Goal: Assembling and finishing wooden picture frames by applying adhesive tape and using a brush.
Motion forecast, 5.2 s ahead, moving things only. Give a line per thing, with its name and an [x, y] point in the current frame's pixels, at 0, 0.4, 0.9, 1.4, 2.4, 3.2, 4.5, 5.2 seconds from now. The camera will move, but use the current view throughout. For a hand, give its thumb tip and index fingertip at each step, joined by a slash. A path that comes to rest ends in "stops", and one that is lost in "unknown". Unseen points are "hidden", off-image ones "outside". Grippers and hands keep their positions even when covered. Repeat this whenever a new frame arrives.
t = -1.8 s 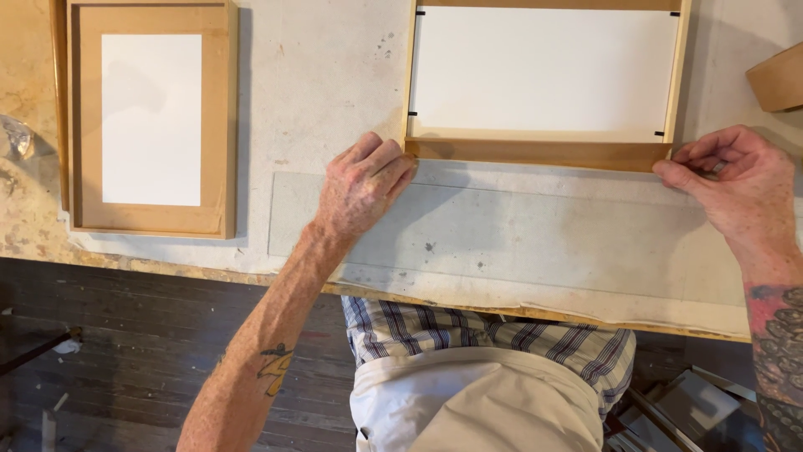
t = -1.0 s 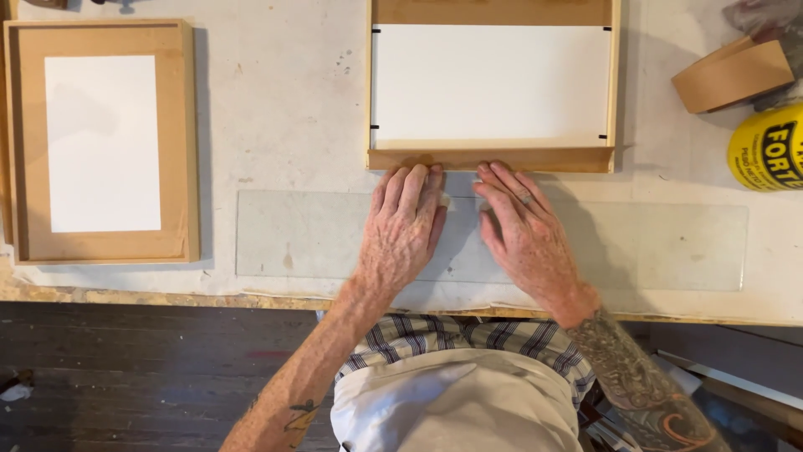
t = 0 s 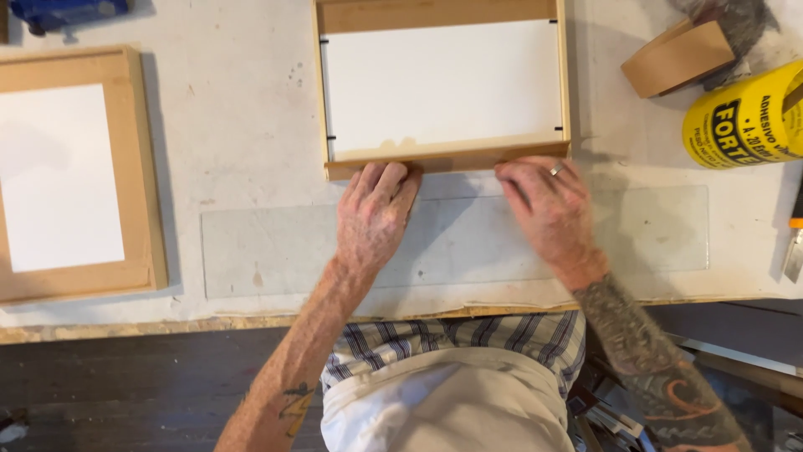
strip of brown paper tape: [449, 161] [446, 159] [438, 174] [438, 174] [433, 157] [448, 158] [443, 162] [451, 158]
left hand: [413, 177]/[416, 179] [361, 184]/[367, 182] [540, 418]/[568, 277] [477, 378]/[491, 303] [325, 191]/[319, 190] [327, 190]/[328, 184] [328, 182]/[318, 183] [324, 186]/[316, 179]
right hand: [507, 176]/[504, 173] [532, 190]/[524, 179] [653, 247]/[611, 155] [486, 216]/[461, 191] [346, 180]/[345, 175] [430, 179]/[431, 171] [520, 179]/[512, 163] [353, 202]/[347, 177]

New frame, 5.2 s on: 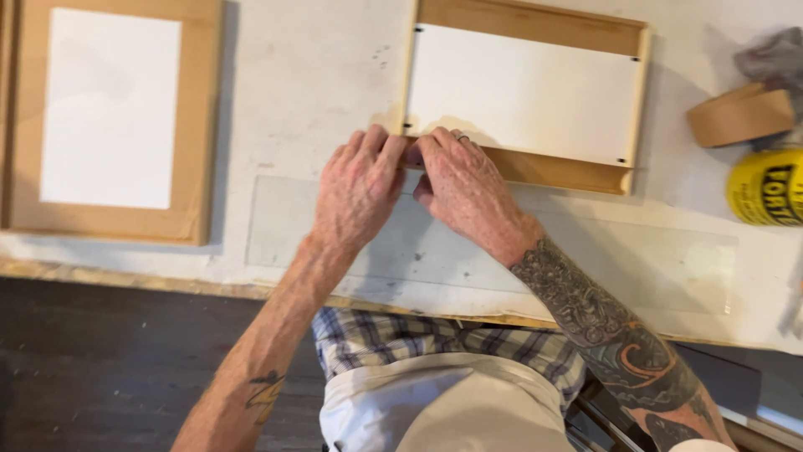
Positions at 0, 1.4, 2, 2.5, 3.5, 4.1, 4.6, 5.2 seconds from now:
strip of brown paper tape: [514, 167] [513, 165] [502, 169] [494, 170] stops
crumpled grey rag: [774, 59] [774, 59] [774, 59] [769, 62] [518, 126] [465, 124] [452, 105] [638, 135]
left hand: [399, 169]/[398, 159] [405, 171]/[398, 168] [409, 174]/[403, 167] [441, 225]/[430, 195] [471, 232]/[447, 181] [484, 237]/[450, 180] [486, 239]/[451, 182] [486, 227]/[449, 175]
right hand: [422, 190]/[421, 164] [506, 190]/[506, 177] [619, 205]/[615, 191] [777, 64]/[762, 35] [503, 171]/[486, 169] [435, 124]/[410, 113] [435, 157]/[423, 158] [656, 172]/[609, 183]

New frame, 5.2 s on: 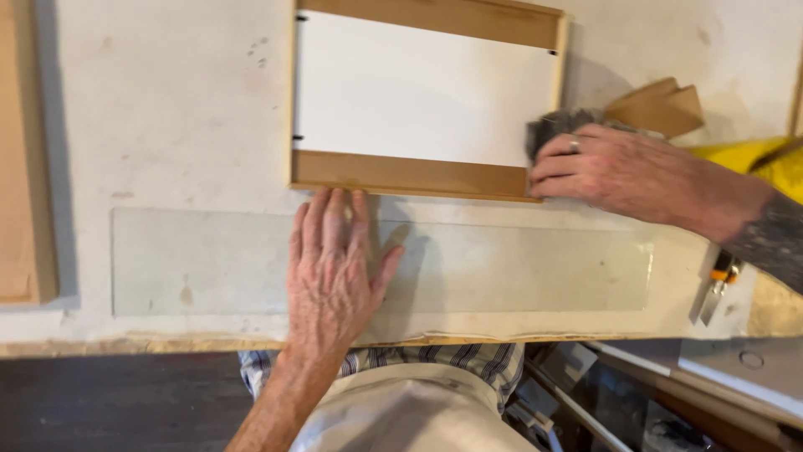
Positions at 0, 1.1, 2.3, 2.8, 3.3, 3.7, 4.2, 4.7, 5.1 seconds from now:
wooden picture frame with white backing: [425, 95] [425, 95] [425, 95] [425, 95] [425, 95] [424, 94] [485, 51] [444, 69] [450, 66]
strip of brown paper tape: [414, 177] [414, 177] [414, 177] [414, 177] [414, 177] [422, 171] [576, 62] [516, 81] [518, 78]
crumpled grey rag: [558, 136] [416, 129] [352, 143] [538, 202] [758, 24] [718, 32] stops
left hand: [403, 246]/[356, 191] [422, 263]/[355, 190] [304, 138]/[303, 77] [335, 165]/[306, 86] [377, 235]/[399, 202] [462, 186]/[420, 162] [413, 88]/[359, 29] [376, 68]/[343, 25] [368, 68]/[341, 35]
right hand: [579, 172]/[534, 184] [397, 173]/[371, 176] [316, 184]/[297, 185] [534, 224]/[523, 203] [749, 40]/outside [414, 18]/outside [606, 92]/[622, 55] [544, 91]/[549, 73] [552, 86]/[556, 64]

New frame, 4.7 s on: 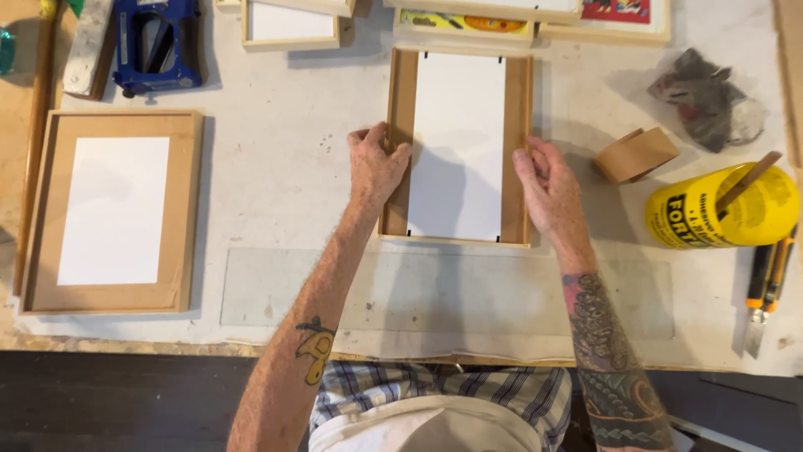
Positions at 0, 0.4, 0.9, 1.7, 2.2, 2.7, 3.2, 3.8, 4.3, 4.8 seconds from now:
roll of brown paper tape: [635, 154] [635, 154] [635, 154] [518, 248] [471, 271] [516, 224] [533, 225] [542, 222] [540, 223] [542, 231]
left hand: [407, 151]/[384, 125] [398, 151]/[381, 132] [478, 142]/[463, 98] [522, 268]/[506, 207] [365, 243]/[383, 226] [378, 227]/[373, 222] [385, 240]/[380, 221] [386, 240]/[380, 227] [386, 239]/[380, 233] [385, 238]/[386, 231]
right hand: [514, 154]/[527, 142] [521, 151]/[532, 136] [538, 170]/[554, 149] [513, 281]/[536, 228] [456, 303]/[472, 243] [497, 253]/[505, 206] [509, 248]/[518, 205] [516, 246]/[525, 197] [515, 247]/[524, 198] [526, 255]/[527, 209]

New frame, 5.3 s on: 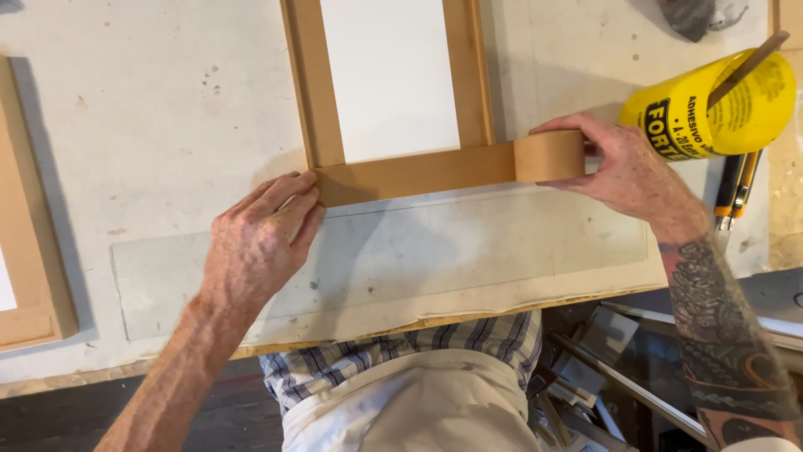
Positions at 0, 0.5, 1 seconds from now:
roll of brown paper tape: [550, 157] [542, 156] [526, 163]

